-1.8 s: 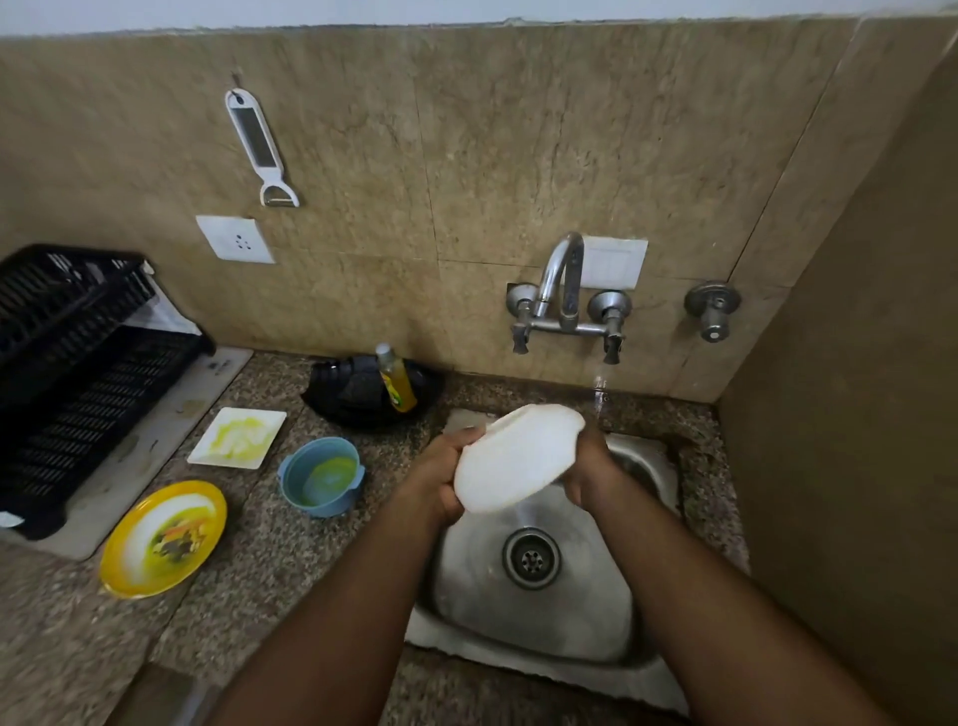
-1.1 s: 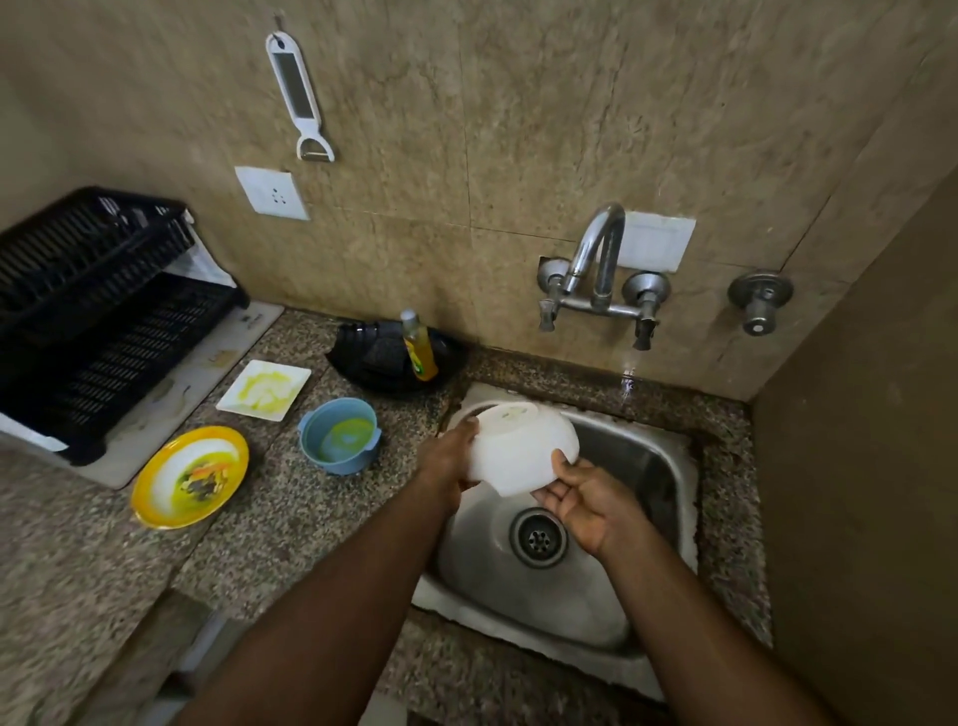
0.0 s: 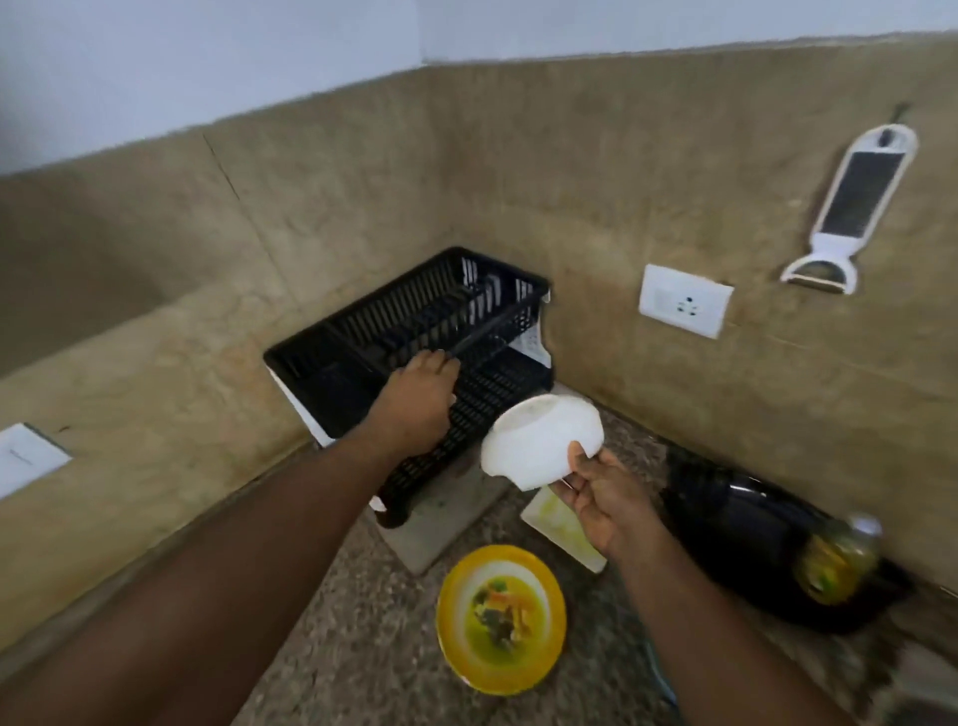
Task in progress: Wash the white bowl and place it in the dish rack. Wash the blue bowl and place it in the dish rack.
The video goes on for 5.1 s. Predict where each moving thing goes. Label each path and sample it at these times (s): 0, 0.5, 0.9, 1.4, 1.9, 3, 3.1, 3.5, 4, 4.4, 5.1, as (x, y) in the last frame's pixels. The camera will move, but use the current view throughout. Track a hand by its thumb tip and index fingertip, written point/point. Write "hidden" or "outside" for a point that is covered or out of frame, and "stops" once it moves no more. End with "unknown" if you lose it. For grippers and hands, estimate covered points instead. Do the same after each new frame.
white bowl: (542, 440) (493, 378) (489, 380) (487, 385) (495, 387) stops
blue plastic bowl: (659, 674) hidden hidden hidden hidden (741, 697) outside outside outside outside outside
left hand: (448, 398)/(451, 358) (452, 365)/(461, 334) (454, 364)/(467, 331) (453, 364)/(465, 332) (468, 386)/(475, 351) (742, 705)/(703, 664) (778, 722)/(753, 706) outside outside outside outside
right hand: (567, 449)/(568, 436) (498, 378)/(500, 374) (484, 374)/(486, 373) (490, 391)/(495, 384) (511, 410)/(514, 396) outside outside outside outside outside outside

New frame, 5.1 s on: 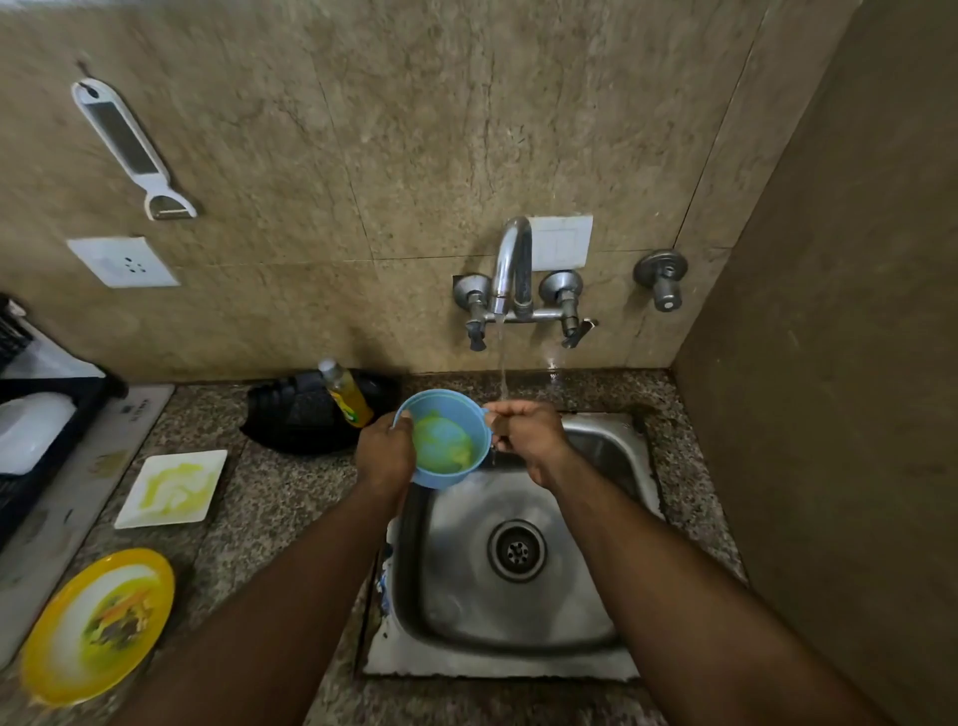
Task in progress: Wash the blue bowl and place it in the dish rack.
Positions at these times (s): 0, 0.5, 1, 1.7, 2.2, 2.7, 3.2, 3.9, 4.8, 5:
blue plastic bowl: (445, 437) (464, 432) (474, 443) (482, 433) (484, 437) (483, 434) (492, 435) (483, 440) (495, 433) (492, 426)
left hand: (406, 413)/(419, 422) (426, 410)/(436, 419) (444, 413)/(442, 426) (459, 405)/(465, 409) (465, 391)/(477, 402) (454, 404)/(459, 412) (465, 426)/(477, 419) (462, 411)/(478, 413) (469, 404)/(481, 407) (467, 403)/(484, 404)
right hand: (486, 419)/(484, 417) (505, 415)/(496, 406) (507, 407)/(512, 431) (502, 397)/(503, 419) (490, 392)/(485, 408) (498, 401)/(499, 414) (507, 404)/(507, 409) (495, 403)/(489, 404) (504, 396)/(500, 398) (509, 391)/(514, 402)

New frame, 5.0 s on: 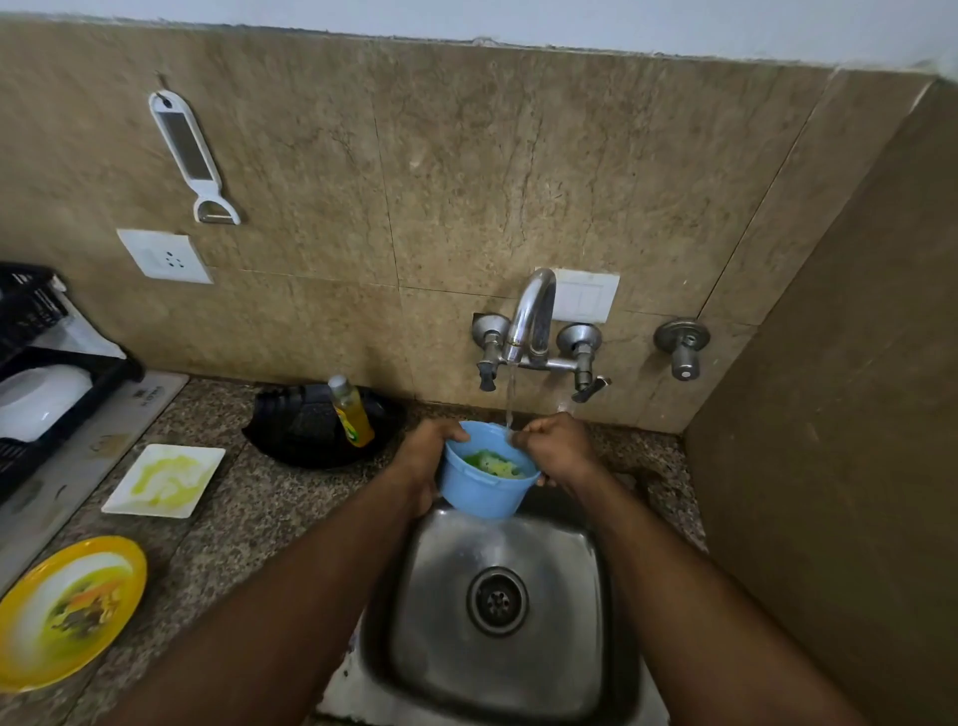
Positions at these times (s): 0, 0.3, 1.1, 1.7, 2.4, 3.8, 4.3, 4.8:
blue plastic bowl: (488, 470) (492, 479) (518, 455) (476, 465) (481, 489) (487, 465) (476, 455) (479, 479)
left hand: (466, 443)/(484, 447) (474, 446)/(485, 455) (491, 440)/(505, 425) (457, 439)/(461, 437) (466, 482)/(472, 476) (464, 441)/(474, 437) (467, 454)/(470, 431) (443, 478)/(452, 474)
right hand: (511, 437)/(515, 449) (504, 440)/(503, 441) (541, 427)/(545, 428) (504, 547)/(474, 511) (485, 539)/(478, 504) (483, 520)/(495, 521) (517, 485)/(513, 485) (514, 481)/(507, 478)

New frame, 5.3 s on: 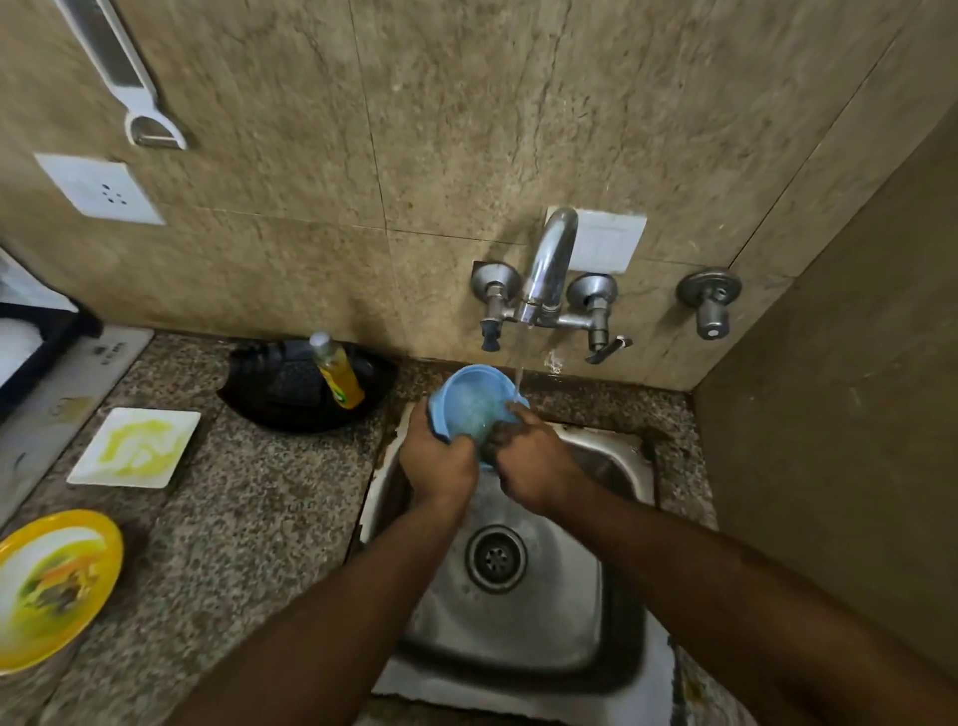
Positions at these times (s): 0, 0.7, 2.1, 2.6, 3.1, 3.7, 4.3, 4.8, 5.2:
blue plastic bowl: (477, 410) (499, 432) (495, 446) (530, 441) (534, 437) (535, 444) (519, 445) (495, 444) (488, 447)
left hand: (463, 438)/(448, 402) (466, 407)/(469, 432) (460, 397)/(460, 412) (490, 421)/(498, 422) (528, 391)/(500, 449) (501, 461)/(497, 424) (483, 487)/(496, 452) (519, 513)/(537, 503) (496, 504)/(490, 451)
right hand: (498, 470)/(490, 460) (452, 483)/(473, 467) (523, 444)/(513, 423) (565, 439)/(560, 425) (562, 438)/(558, 417) (569, 437)/(568, 422) (552, 455)/(541, 426) (527, 431)/(520, 428) (516, 427)/(506, 428)

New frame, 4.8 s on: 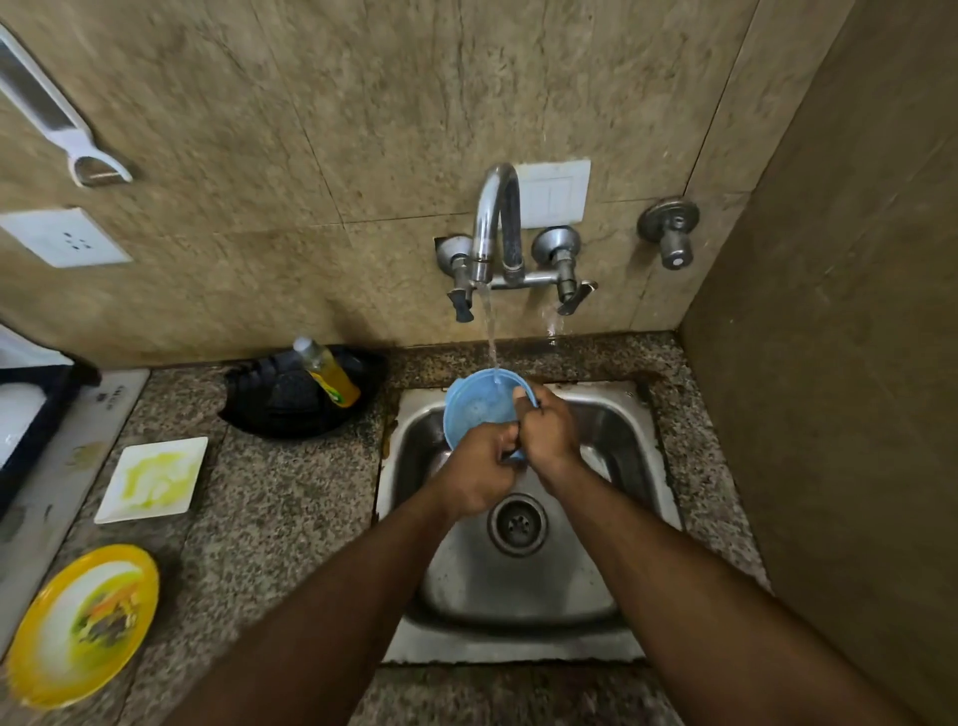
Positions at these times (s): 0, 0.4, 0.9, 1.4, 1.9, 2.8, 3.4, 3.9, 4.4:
blue plastic bowl: (486, 410) (481, 415) (485, 407) (502, 410) (494, 441) (478, 418) (488, 400) (500, 397) (493, 426)
left hand: (520, 471)/(536, 458) (498, 467)/(485, 419) (508, 470)/(523, 455) (487, 447)/(480, 439) (470, 386)/(472, 420) (455, 429)/(473, 391) (455, 388)/(462, 381) (458, 399)/(468, 401) (469, 374)/(479, 397)
right hand: (515, 392)/(509, 392) (503, 391)/(494, 394) (514, 382)/(504, 387) (531, 397)/(521, 393) (518, 438)/(489, 463) (519, 448)/(477, 396) (528, 446)/(509, 440) (518, 444)/(504, 437) (524, 424)/(506, 402)

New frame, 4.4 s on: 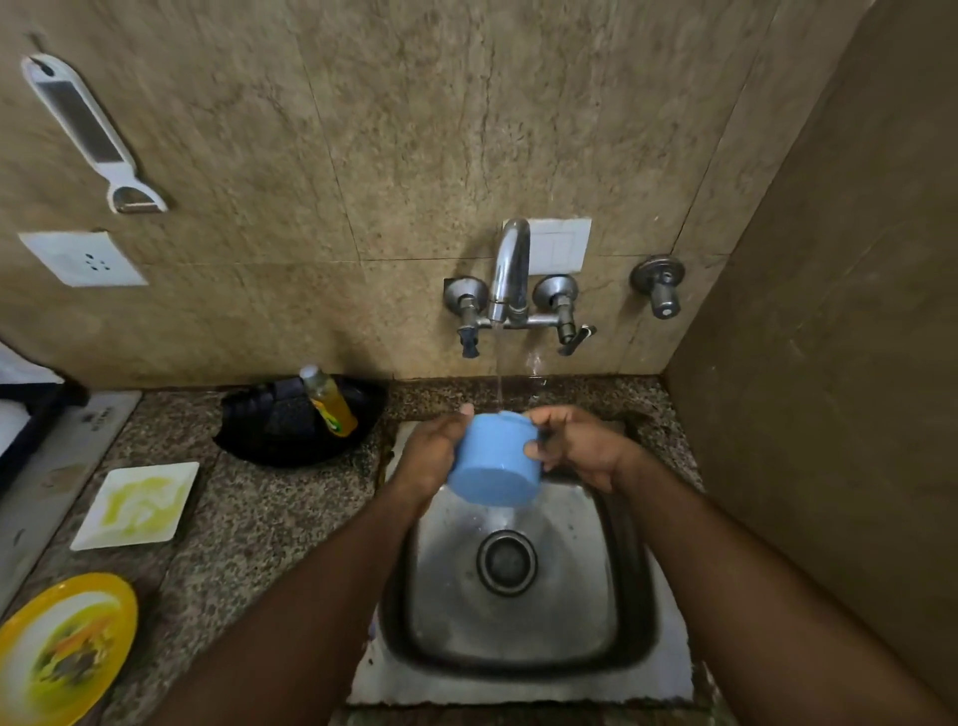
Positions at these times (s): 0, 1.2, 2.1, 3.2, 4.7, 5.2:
blue plastic bowl: (495, 458) (487, 454) (480, 436) (467, 441) (484, 420) (490, 423)
left hand: (474, 407)/(482, 430) (475, 415)/(494, 419) (468, 399)/(486, 404) (469, 393)/(490, 395) (455, 376)/(479, 389) (483, 400)/(491, 398)
right hand: (526, 456)/(508, 435) (493, 408)/(493, 409) (467, 423)/(484, 384) (474, 410)/(478, 386) (468, 401)/(480, 374) (482, 380)/(474, 420)

